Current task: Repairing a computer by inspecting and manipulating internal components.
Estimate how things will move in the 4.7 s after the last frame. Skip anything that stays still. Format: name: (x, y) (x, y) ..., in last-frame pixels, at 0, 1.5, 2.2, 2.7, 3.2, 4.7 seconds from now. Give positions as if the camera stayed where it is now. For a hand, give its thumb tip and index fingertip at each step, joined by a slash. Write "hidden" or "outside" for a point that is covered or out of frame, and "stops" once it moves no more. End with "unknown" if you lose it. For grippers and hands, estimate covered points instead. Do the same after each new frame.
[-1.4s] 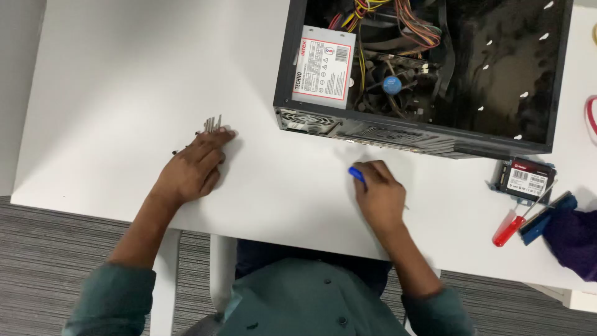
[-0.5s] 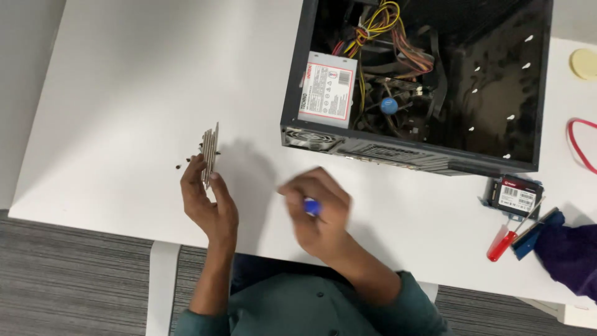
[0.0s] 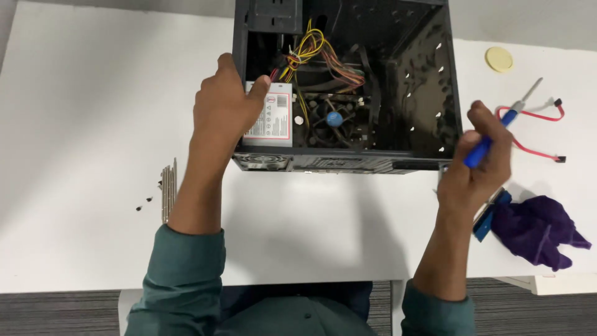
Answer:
black computer case: (345, 75) (330, 99) (309, 94) (311, 94) (299, 96) (338, 76)
blue-handled screwdriver: (499, 128) (447, 158) (408, 179) (407, 176) (399, 171) (474, 175)
left hand: (267, 80)/(233, 73) (243, 108)/(223, 92) (184, 108)/(179, 129) (143, 125)/(153, 139) (113, 134)/(130, 139) (227, 94)/(209, 76)
right hand: (484, 135)/(485, 115) (422, 171)/(444, 147) (383, 194)/(406, 168) (385, 191)/(406, 164) (377, 193)/(397, 161) (468, 168)/(459, 163)

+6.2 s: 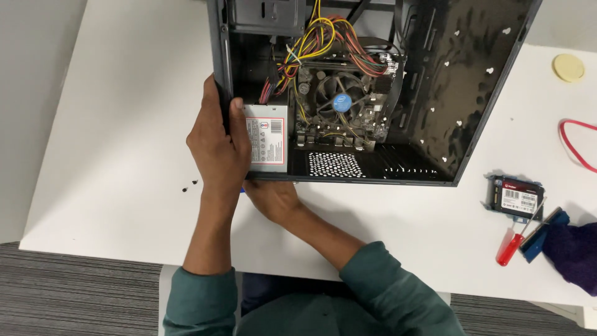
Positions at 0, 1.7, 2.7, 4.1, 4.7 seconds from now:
black computer case: (354, 84) (352, 62) (366, 55) (362, 68) (373, 76)
blue-handled screwdriver: (243, 189) (385, 180) (422, 108) (523, 103) (520, 98)
bundle of multicolored power cables: (310, 45) (310, 45) (310, 45) (310, 45) (335, 35)
right hand: (246, 181)/(248, 175) (371, 158)/(384, 148) (396, 94)/(412, 92) (497, 91)/(509, 75) (498, 100)/(509, 70)

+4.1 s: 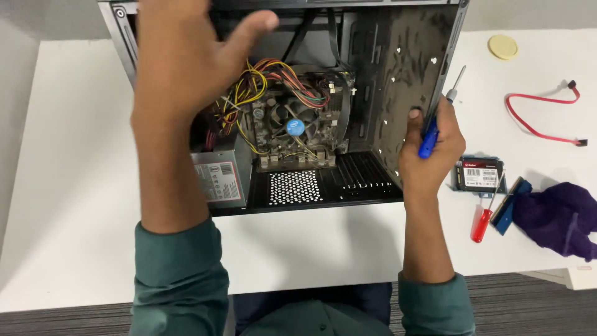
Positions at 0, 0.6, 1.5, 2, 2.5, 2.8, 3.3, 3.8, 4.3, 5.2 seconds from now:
black computer case: (294, 101) (308, 105) (315, 102) (299, 98) (308, 94) (308, 89) (308, 94) (323, 115) (342, 106) (347, 107)
blue-handled screwdriver: (440, 117) (440, 111) (439, 121) (424, 103) (422, 98) (422, 104) (421, 119) (434, 175) (427, 194) (420, 184)
bundle of multicolored power cables: (244, 91) (254, 80) (285, 153) (265, 144) (277, 110) (269, 85) (262, 88) (275, 153) (284, 160) (299, 172)
left hand: (259, 28)/outside (228, 101)/(208, 89) (275, 163)/(272, 141) (276, 167)/(254, 128) (257, 104)/(256, 105) (228, 88)/(201, 63) (238, 88)/(234, 73) (246, 150)/(247, 132) (262, 154)/(266, 137) (282, 161)/(271, 141)
right hand: (417, 108)/(424, 93) (423, 114)/(425, 88) (418, 119)/(423, 97) (407, 106)/(409, 78) (406, 99)/(406, 80) (405, 104)/(406, 83) (401, 115)/(407, 92) (409, 159)/(412, 156) (415, 166)/(420, 165) (408, 155)/(432, 149)

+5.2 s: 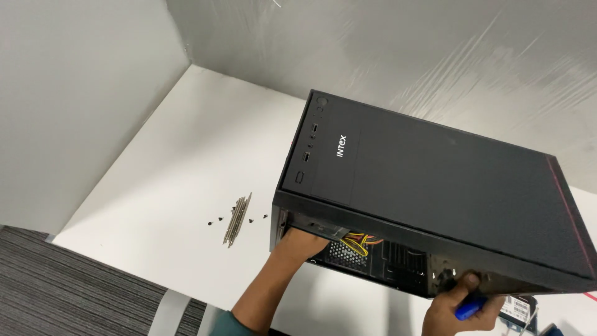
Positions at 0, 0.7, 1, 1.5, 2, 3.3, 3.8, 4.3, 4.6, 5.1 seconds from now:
black computer case: (420, 201) (414, 193) (408, 187) (400, 180) (393, 166) (385, 181) (385, 180) (387, 189) (377, 193) (357, 202)
blue-handled screwdriver: (476, 302) (484, 294) (485, 286) (492, 253) (495, 232) (496, 272) (484, 282) (489, 279) (487, 269) (473, 259)
bundle of multicolored power cables: (356, 243) (361, 223) (359, 216) (354, 185) (356, 179) stops
left hand: (340, 223)/(335, 201) (330, 202)/(329, 186) (332, 202)/(331, 191) (326, 165)/(323, 159) (334, 191)/(315, 161) (470, 182)/(463, 187) (444, 215)/(437, 218) (419, 144)/(450, 130) (418, 119)/(451, 102) (390, 144)/(414, 122)
right hand: (473, 273)/(493, 270) (478, 263)/(476, 262) (475, 252)/(475, 258) (475, 224)/(476, 230) (473, 214)/(476, 214) (482, 252)/(487, 243) (467, 261)/(468, 257) (470, 257)/(473, 251) (471, 252)/(478, 246) (458, 251)/(464, 251)

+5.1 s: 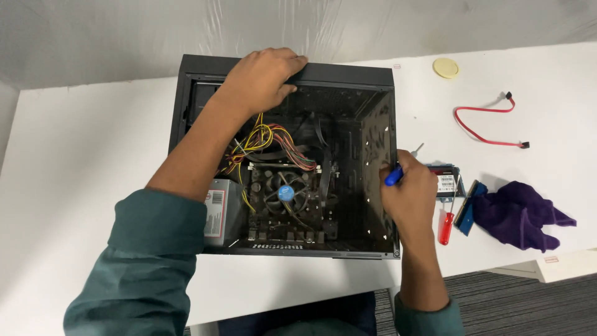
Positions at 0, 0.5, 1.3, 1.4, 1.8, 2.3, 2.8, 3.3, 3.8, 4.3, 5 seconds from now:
black computer case: (285, 161) (288, 163) (287, 160) (287, 161) (287, 158) (291, 159) (291, 158) (295, 159) stops
blue-handled screwdriver: (401, 168) (402, 164) (404, 164) (403, 165) (405, 162) (408, 164) (425, 84) (381, 75) (364, 92) (421, 73) (412, 69)
left hand: (292, 92)/(304, 60) (276, 95)/(285, 63) (277, 94)/(281, 62) (277, 94)/(270, 64) (274, 89)/(266, 67) (289, 85)/(284, 62) (288, 84)/(284, 65) (281, 89)/(285, 60) (299, 82)/(291, 57) (296, 82)/(291, 56) (213, 54)/(210, 71)
right hand: (387, 166)/(392, 164) (387, 165)/(387, 158) (388, 161)/(388, 155) (387, 162)/(388, 154) (389, 160)/(391, 157) (385, 157)/(393, 155) (458, 64)/(409, 79) (384, 47)/(363, 73) (362, 81)/(349, 77) (434, 62)/(411, 47) (389, 73)/(406, 61)

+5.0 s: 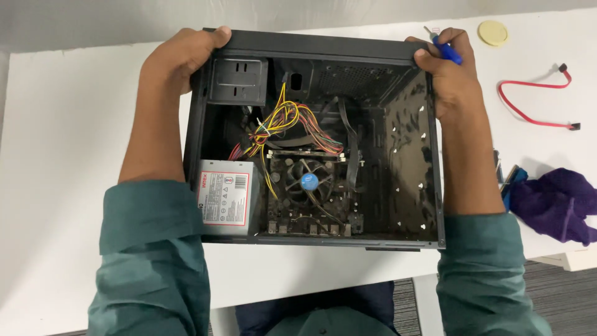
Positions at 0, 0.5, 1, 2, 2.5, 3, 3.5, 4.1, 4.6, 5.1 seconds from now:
black computer case: (315, 142) (321, 146) (322, 153) (299, 153) (303, 178) (283, 209) (245, 231) (234, 214) (246, 189) (269, 183)
blue-handled screwdriver: (445, 49) (441, 58) (456, 79) (527, 148) (558, 215) (526, 252) outside (415, 327) outside outside
left hand: (229, 30)/(224, 50) (224, 24)/(212, 47) (187, 33)/(234, 61) (103, 88)/(110, 96) (35, 141)/(91, 80) (68, 176)/(35, 101) (29, 151)/(45, 109) (41, 124)/(43, 92) (78, 86)/(89, 67) (122, 57)/(138, 45)
right hand: (418, 53)/(439, 40) (419, 50)/(434, 50) (435, 54)/(431, 65) (503, 156)/(519, 155) (561, 238)/(550, 232) (532, 297)/(513, 282) outside outside outside outside

